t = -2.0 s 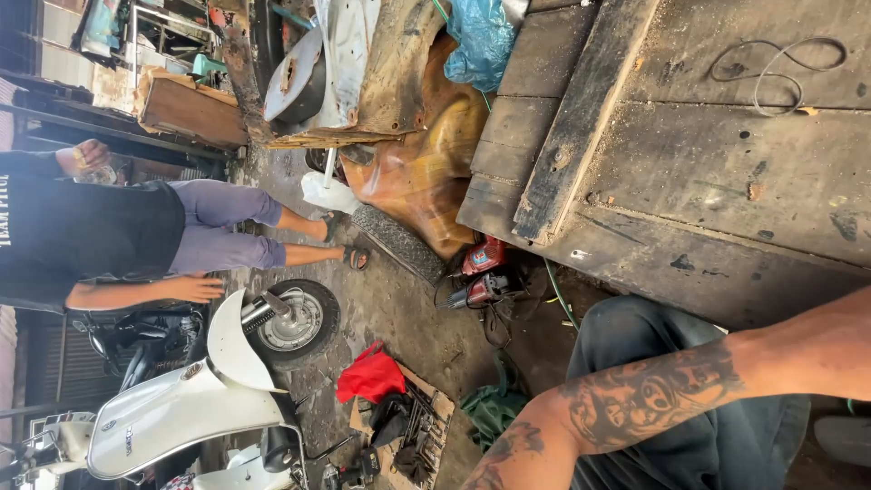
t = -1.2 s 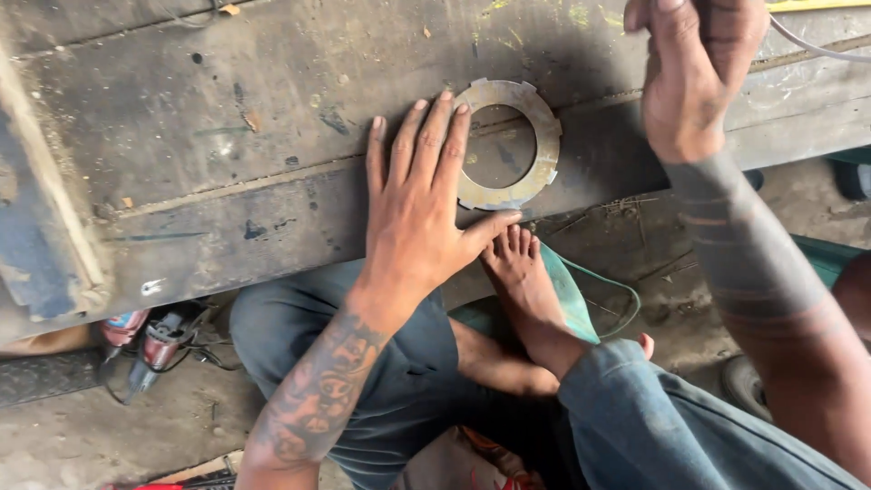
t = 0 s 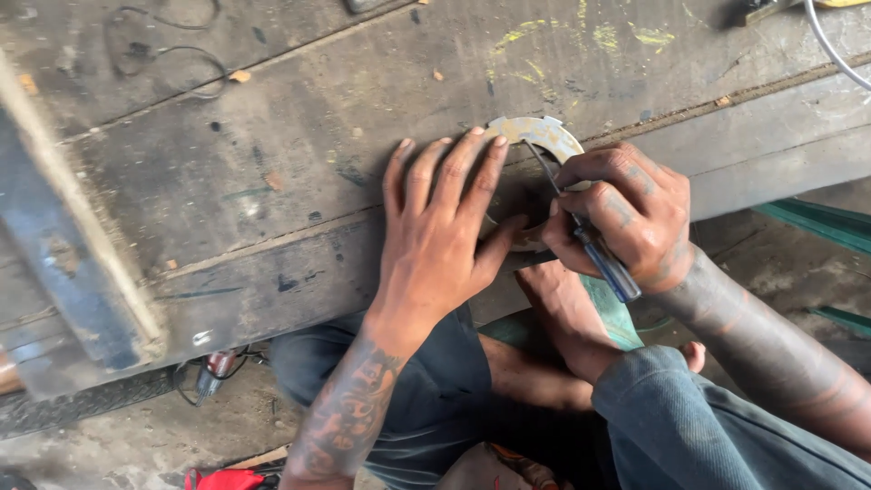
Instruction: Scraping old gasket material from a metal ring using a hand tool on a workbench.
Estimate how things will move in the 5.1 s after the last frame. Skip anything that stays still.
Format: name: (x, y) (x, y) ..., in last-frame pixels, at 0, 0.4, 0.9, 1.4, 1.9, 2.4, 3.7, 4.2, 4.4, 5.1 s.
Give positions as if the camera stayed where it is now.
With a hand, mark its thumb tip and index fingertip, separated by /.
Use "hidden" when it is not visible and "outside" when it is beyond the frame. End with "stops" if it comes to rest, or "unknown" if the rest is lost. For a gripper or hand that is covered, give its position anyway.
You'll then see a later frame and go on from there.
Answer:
notched metal ring: (528, 181) (531, 201) (526, 206) (531, 192) (527, 200) (533, 196) (543, 172) (546, 207) (550, 206) (554, 178)
blue-handled screwdriver: (584, 231) (582, 242) (571, 240) (616, 216) (610, 220) (571, 249) (633, 219) (676, 200) (706, 169) (692, 137)
left hand: (521, 224)/(504, 145) (544, 264)/(531, 162) (555, 267)/(537, 155) (554, 268)/(522, 144) (537, 257)/(511, 172) (532, 255)/(508, 173) (571, 224)/(556, 216) (556, 247)/(542, 186) (564, 267)/(557, 181) (575, 233)/(558, 151)
right hand: (564, 197)/(572, 207) (562, 205)/(577, 221) (549, 204)/(570, 218) (578, 189)/(591, 194) (567, 192)/(586, 195) (543, 222)/(551, 217) (605, 222)/(586, 194) (634, 173)/(632, 168) (653, 145)/(633, 132) (605, 151)/(609, 128)

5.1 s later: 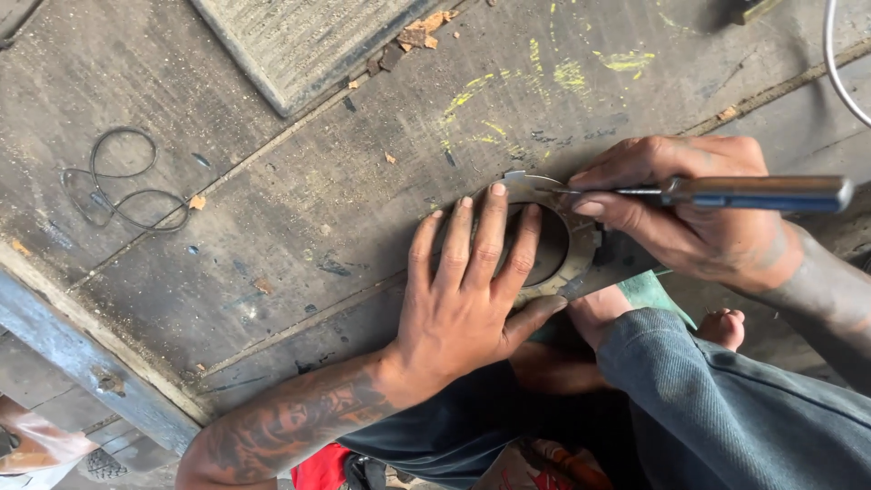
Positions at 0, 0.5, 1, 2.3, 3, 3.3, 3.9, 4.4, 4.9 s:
blue-handled screwdriver: (680, 192) (652, 99) (644, 104) (647, 112) (650, 116) (638, 139) (647, 119) (650, 121) (650, 133)
right hand: (582, 214)/(584, 184) (557, 146)/(577, 163) (554, 157)/(570, 161) (551, 164)/(565, 163) (556, 160)/(571, 157) (558, 174)/(567, 171) (554, 164)/(567, 160) (558, 165)/(568, 161) (561, 170)/(572, 164)

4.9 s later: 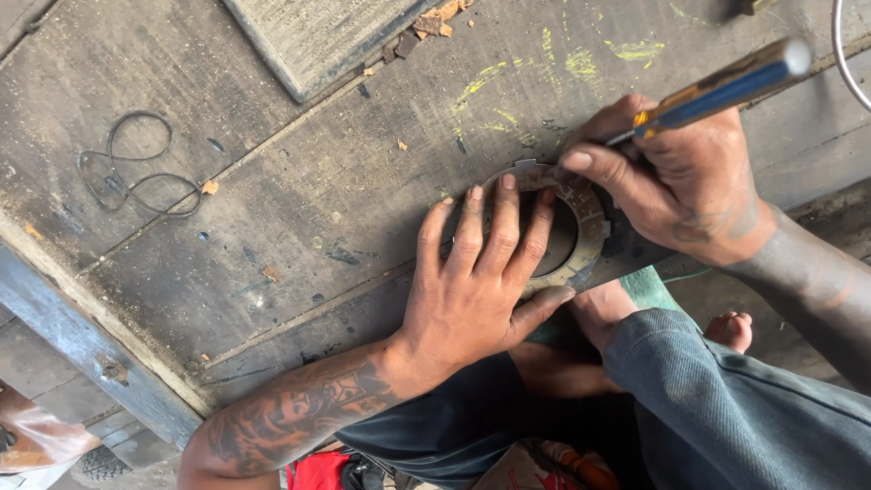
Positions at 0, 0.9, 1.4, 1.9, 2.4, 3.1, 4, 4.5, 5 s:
blue-handled screwdriver: (655, 120) (655, 122) (655, 123) (651, 126) (641, 130) (648, 129) (641, 136) (652, 135) (647, 148)

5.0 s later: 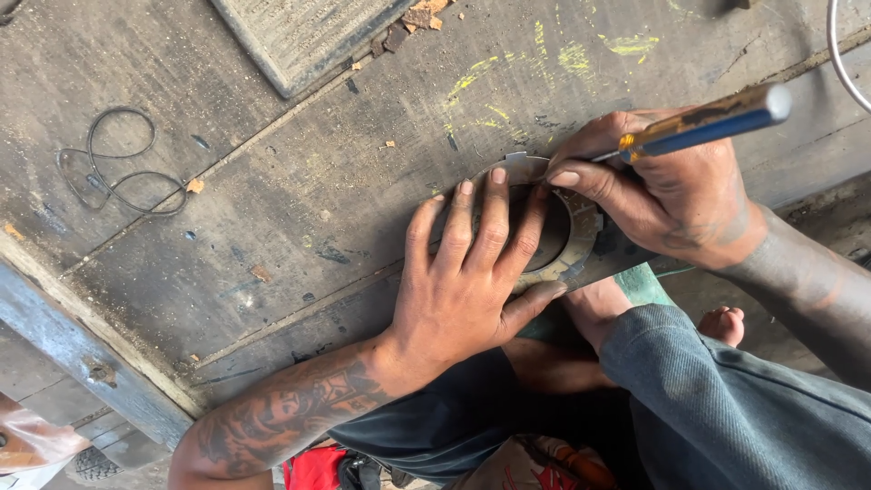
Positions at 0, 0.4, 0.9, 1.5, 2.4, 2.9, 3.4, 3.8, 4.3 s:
blue-handled screwdriver: (641, 144) (642, 141) (644, 137) (648, 138) (652, 136) (657, 263) (680, 250) (693, 247) (631, 269)
left hand: (565, 285)/(538, 194) (564, 284)/(538, 194) (565, 285)/(539, 193) (564, 284)/(538, 194) (566, 283)/(540, 193) (565, 281)/(518, 202) (561, 287)/(536, 169) (549, 254)/(515, 144) (552, 256)/(542, 181)
right hand: (560, 170)/(561, 158) (560, 170)/(560, 159) (560, 170)/(560, 161) (563, 168)/(565, 157) (565, 166)/(566, 153) (576, 216)/(578, 209) (601, 200)/(603, 195) (609, 197)/(612, 197) (572, 218)/(569, 210)

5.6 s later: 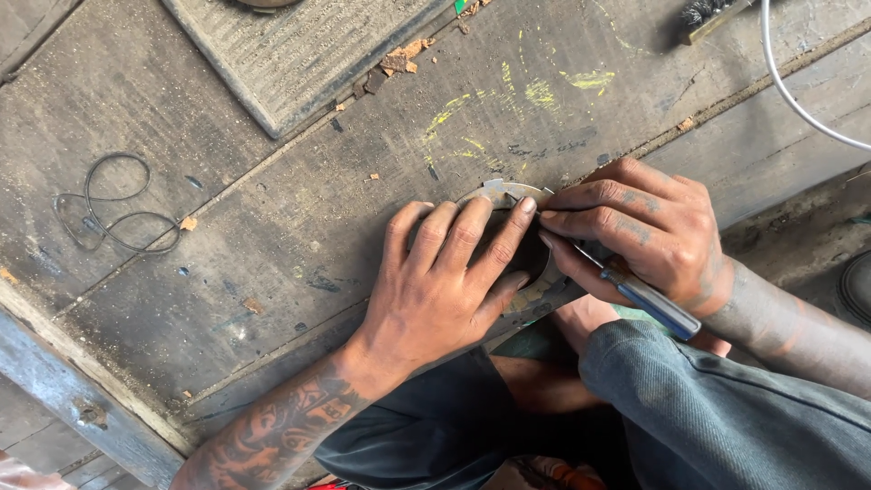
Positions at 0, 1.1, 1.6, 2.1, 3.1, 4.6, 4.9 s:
notched metal ring: (504, 245) (502, 244) (502, 245) (503, 246) (516, 281) (512, 297) (511, 301)
blue-handled screwdriver: (612, 275) (610, 274) (605, 277) (608, 273) (607, 260) (599, 174) (609, 181)
left hand: (530, 269)/(528, 203) (530, 269)/(530, 202) (529, 269)/(530, 205) (528, 266)/(532, 203) (514, 274)/(516, 208) (551, 347)/(496, 254) (550, 351)/(495, 250)
right hand: (543, 229)/(544, 220) (547, 226)/(548, 218) (546, 232)/(547, 223) (547, 227)/(548, 221) (551, 256)/(526, 225) (557, 220)/(604, 224) (562, 226)/(600, 230)

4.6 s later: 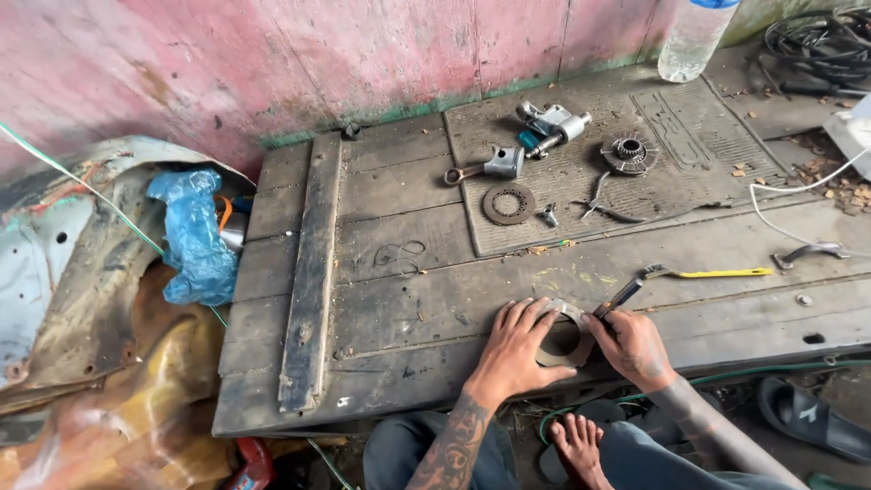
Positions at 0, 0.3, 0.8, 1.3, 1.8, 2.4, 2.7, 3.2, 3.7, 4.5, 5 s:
blue-handled screwdriver: (608, 305) (612, 306) (619, 310) (614, 321) (630, 313) (617, 328) (615, 330) (615, 328) (619, 326) (626, 325) (635, 323)
right hand: (588, 322)/(612, 338) (589, 321)/(609, 339) (592, 327)/(607, 342) (591, 333)/(595, 337) (592, 329)/(626, 351) (583, 333)/(598, 345) (582, 338)/(595, 345) (586, 339)/(603, 351) (588, 340)/(611, 354) (593, 339)/(612, 352) (600, 326)/(618, 342)

